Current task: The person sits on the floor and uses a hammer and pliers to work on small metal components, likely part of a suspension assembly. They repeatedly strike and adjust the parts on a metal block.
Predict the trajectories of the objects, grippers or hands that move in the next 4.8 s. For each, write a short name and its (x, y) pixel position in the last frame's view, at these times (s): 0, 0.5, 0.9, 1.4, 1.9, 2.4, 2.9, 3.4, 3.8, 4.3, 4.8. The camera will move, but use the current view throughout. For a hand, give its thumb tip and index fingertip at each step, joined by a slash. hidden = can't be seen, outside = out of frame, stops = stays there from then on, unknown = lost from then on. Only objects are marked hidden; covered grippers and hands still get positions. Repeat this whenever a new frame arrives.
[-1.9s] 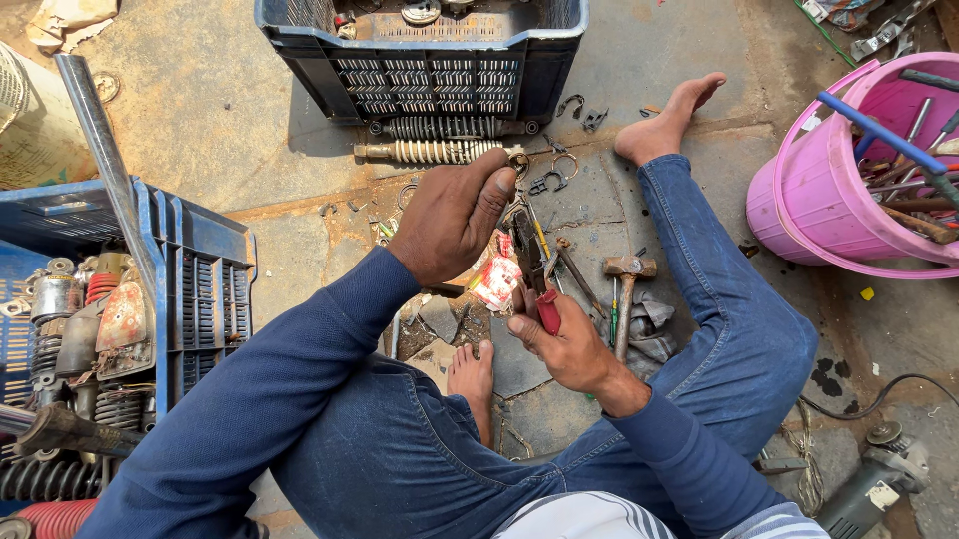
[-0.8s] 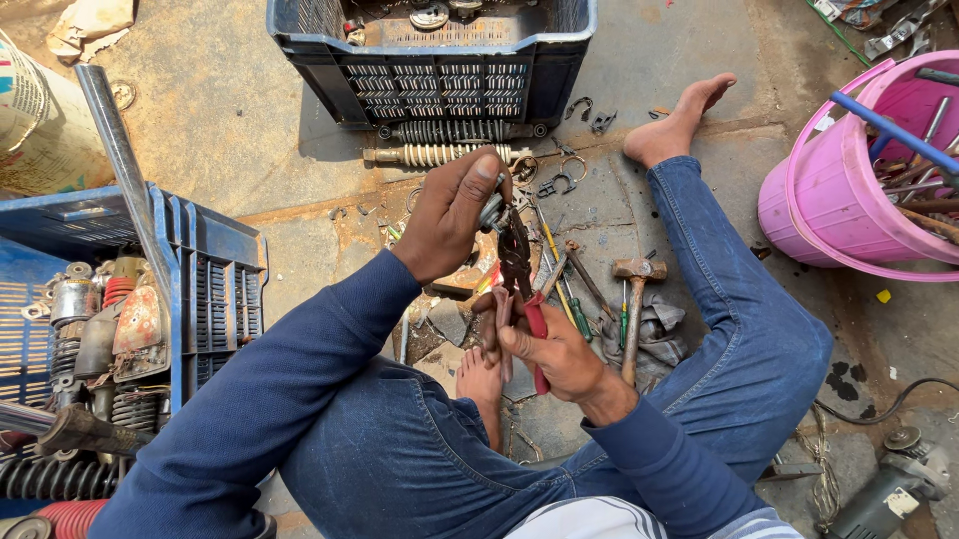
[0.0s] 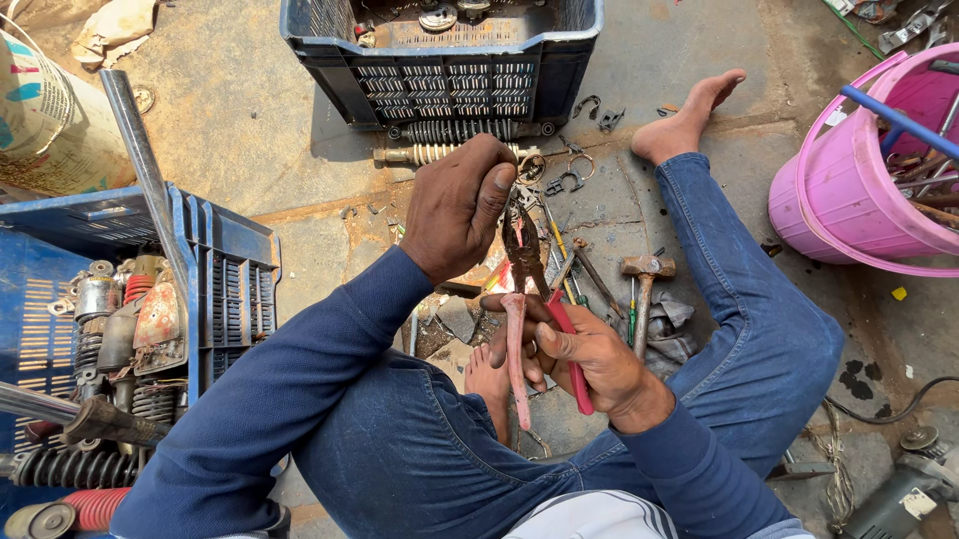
red-handled pliers: (535, 299) (544, 304) (539, 311) (550, 316) (588, 289) (563, 286) (557, 290) (556, 293) (548, 294) (548, 295) (532, 302)
small round metal valve: (511, 201) (520, 202) (517, 201) (500, 218) (528, 204) (530, 200) (531, 202) (532, 207) (526, 211) (517, 217) (530, 214)
left hand: (510, 168)/(504, 175) (511, 184)/(505, 182) (507, 182)/(504, 189) (511, 172)/(514, 213) (527, 193)/(514, 208) (522, 184)/(508, 203) (528, 195)/(509, 211) (534, 195)/(518, 205) (534, 198)/(516, 206) (527, 178)/(527, 192) (525, 199)/(522, 199)
right hand: (549, 325)/(492, 304) (577, 332)/(501, 323) (551, 343)/(517, 351) (562, 349)/(529, 358) (570, 311)/(586, 292) (558, 323)/(558, 296) (551, 320)/(557, 293) (548, 329)/(552, 332) (531, 324)/(542, 316) (529, 330)/(526, 332) (541, 337)/(513, 344)

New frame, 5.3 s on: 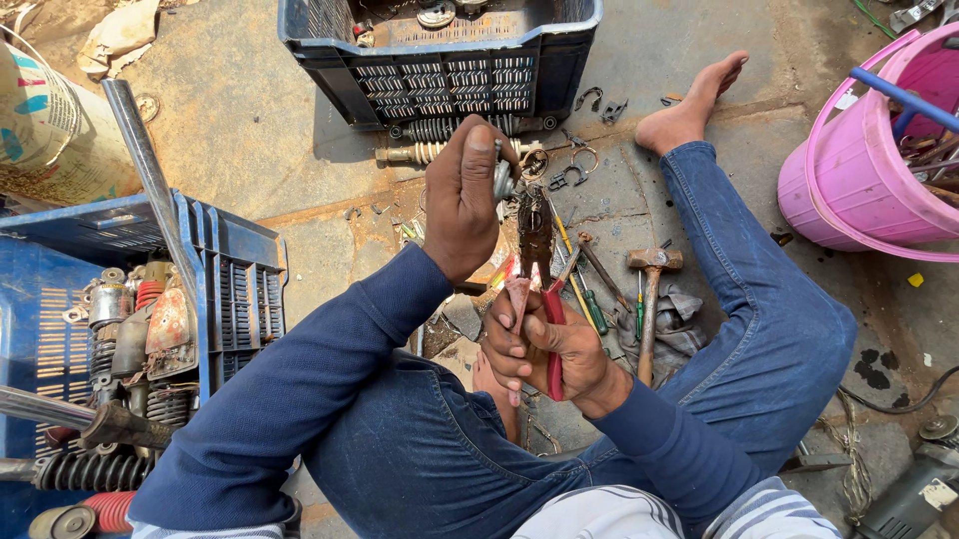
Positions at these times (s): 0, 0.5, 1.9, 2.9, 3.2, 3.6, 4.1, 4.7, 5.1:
red-handled pliers: (535, 284) (574, 267) (576, 251) (569, 261) (570, 266) (564, 267) (552, 264) (555, 256) (560, 258)
small round metal valve: (502, 180) (515, 187) (516, 185) (514, 194) (513, 196) (512, 190) (493, 188) (482, 186) (477, 185)
left hand: (453, 121)/(485, 147) (499, 134)/(520, 175) (505, 144)/(495, 177) (524, 160)/(505, 181) (545, 182)/(510, 188) (533, 178)/(507, 200) (521, 167)/(498, 183) (499, 156)/(480, 185) (507, 156)/(486, 180)
right hand: (545, 322)/(520, 327) (562, 294)/(547, 284) (558, 279)/(571, 266) (562, 284)/(567, 246) (555, 286)/(564, 263) (547, 286)/(557, 269) (537, 285)/(548, 255) (543, 284)/(546, 245) (550, 284)/(554, 245)

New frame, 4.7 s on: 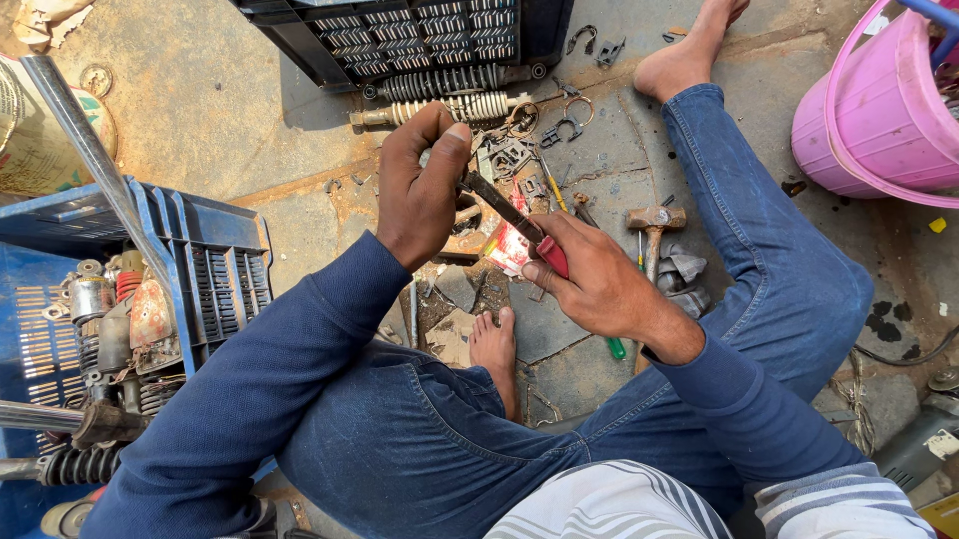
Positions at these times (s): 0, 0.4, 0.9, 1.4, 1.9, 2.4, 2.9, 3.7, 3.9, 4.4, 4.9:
red-handled pliers: (536, 237) (542, 240) (540, 253) (560, 232) (563, 228) (560, 233) (563, 240) (544, 263) (564, 246) (549, 249) (549, 249)
small round metal valve: (445, 165) (435, 167) (449, 173) (464, 184) (453, 171) hidden hidden hidden hidden hidden hidden
left hand: (461, 128)/(443, 163) (467, 131)/(447, 160) (453, 124)/(439, 163) (471, 126)/(461, 172) (475, 138)/(462, 175) (480, 156)/(465, 177) (485, 162)/(472, 180) (490, 169)/(473, 194) (478, 158)/(466, 191) (478, 151)/(468, 176) (475, 152)/(467, 176)
right hand: (524, 270)/(526, 225) (531, 269)/(535, 225) (529, 281)/(537, 248) (560, 251)/(557, 213) (574, 247)/(562, 200) (579, 251)/(565, 204) (562, 261)/(583, 240) (532, 288)/(544, 284) (540, 278)/(547, 279) (538, 269)/(547, 245) (543, 264)/(550, 234)

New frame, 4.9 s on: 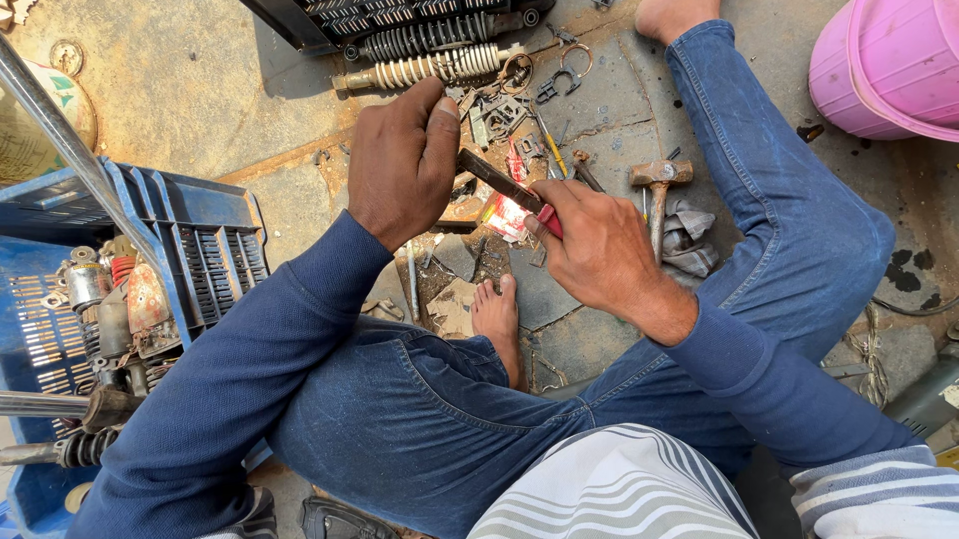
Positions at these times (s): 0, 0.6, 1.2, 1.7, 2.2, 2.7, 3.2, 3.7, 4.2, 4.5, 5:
red-handled pliers: (535, 205) (526, 212) (520, 221) (521, 239) (514, 228) (512, 227) (517, 224) (518, 227) (517, 217) (520, 208) (516, 218)
left hand: (445, 100)/(441, 129) (446, 103)/(437, 137) (450, 111)/(438, 148) (467, 143)/(448, 162) (454, 120)/(438, 148) (442, 105)/(433, 139) (443, 109)/(435, 138) (450, 114)/(439, 138) (436, 100)/(430, 138) (416, 87)/(416, 129) (424, 94)/(435, 133)
right hand: (528, 221)/(535, 189) (519, 228)/(528, 191) (503, 239)/(517, 225) (504, 266)/(513, 263) (500, 253)/(515, 230) (505, 254)/(517, 228) (508, 250)/(517, 227) (509, 251)/(516, 223) (500, 243)/(517, 225) (502, 232)/(516, 219) (502, 240)/(511, 199)

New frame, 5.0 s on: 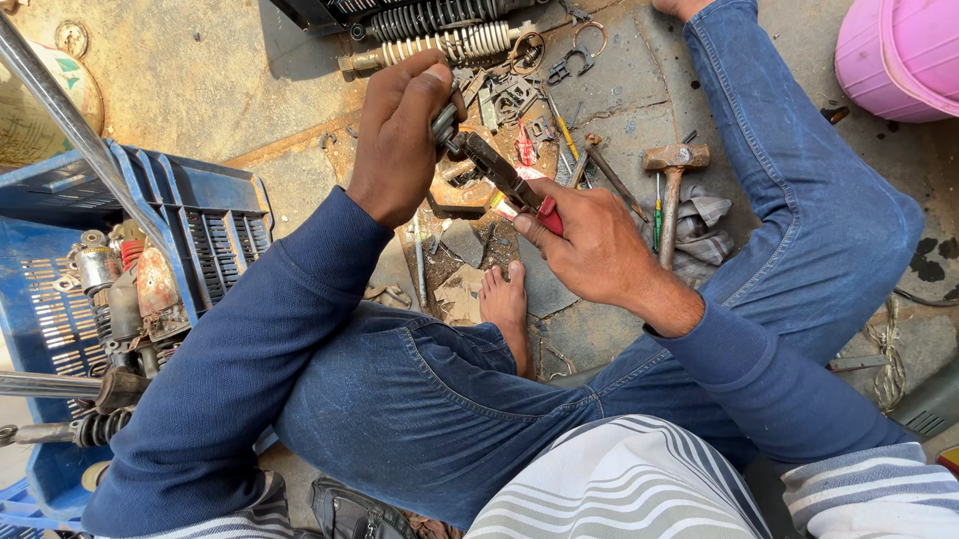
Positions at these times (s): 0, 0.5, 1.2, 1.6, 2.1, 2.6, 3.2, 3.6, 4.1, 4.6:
red-handled pliers: (530, 199) (534, 195) (528, 199) (588, 180) (538, 182) (545, 162) (571, 159) (572, 155) (564, 157) (558, 163)
small round metal valve: (447, 124) (443, 119) (479, 118) (363, 102) (430, 130) (452, 100) (462, 108) (465, 113) (470, 122) (472, 129)
left hand: (437, 66)/(448, 108) (475, 87)/(448, 115) (475, 85)/(469, 107) (338, 61)/(361, 63) (417, 60)/(449, 114) (474, 110)/(469, 79) (485, 128)/(481, 89) (480, 135)/(471, 82) (475, 148)/(467, 86) (467, 156)/(467, 94)
right hand: (516, 222)/(525, 179) (520, 223)/(532, 192) (503, 222)/(514, 204) (544, 203)/(544, 217) (523, 201)/(535, 170) (534, 186)/(549, 155) (570, 174)/(577, 140) (581, 175)/(576, 127) (578, 178)/(578, 135) (575, 185)/(577, 147)

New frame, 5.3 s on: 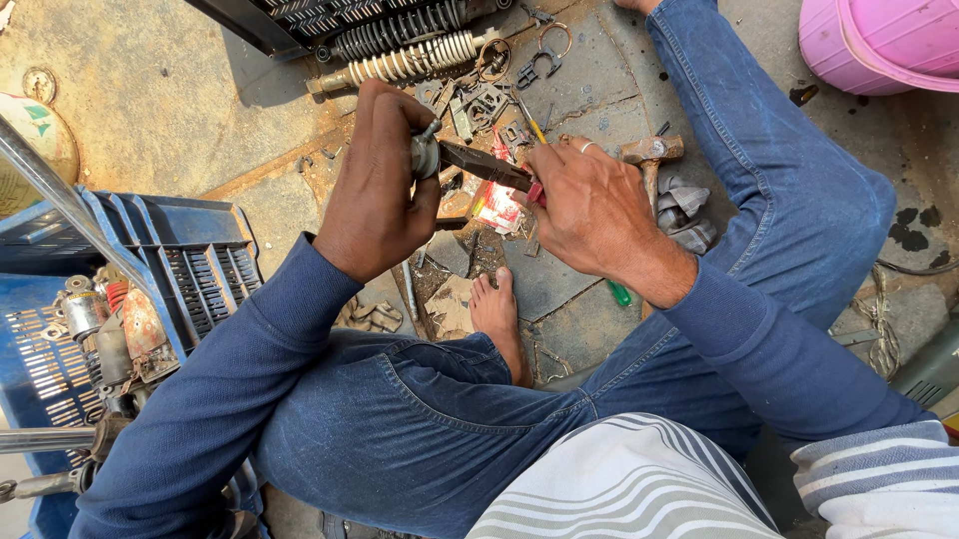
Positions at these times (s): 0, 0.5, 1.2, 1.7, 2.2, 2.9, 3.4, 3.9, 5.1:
red-handled pliers: (521, 180) (509, 205) (595, 161) (545, 181) (543, 157) (542, 147) (537, 183) (482, 246) (513, 209)
small round metal valve: (424, 154) (411, 147) (399, 140) (425, 148) (418, 146) (420, 155) (419, 153) (435, 128) (408, 151)
left hand: (420, 178)/(419, 122) (434, 170)/(425, 127) (432, 183)/(415, 130) (454, 186)/(449, 135) (448, 178)/(445, 137) (436, 179)/(431, 139) (447, 160)/(438, 157) (421, 128)/(433, 160) (377, 108)/(407, 139)
right hand: (534, 200)/(541, 171) (491, 231)/(504, 225) (573, 195)/(571, 199) (545, 196)/(541, 149) (568, 159)/(548, 117) (568, 127)/(565, 107) (530, 194)/(544, 177) (472, 274)/(473, 293) (484, 238)/(490, 202)

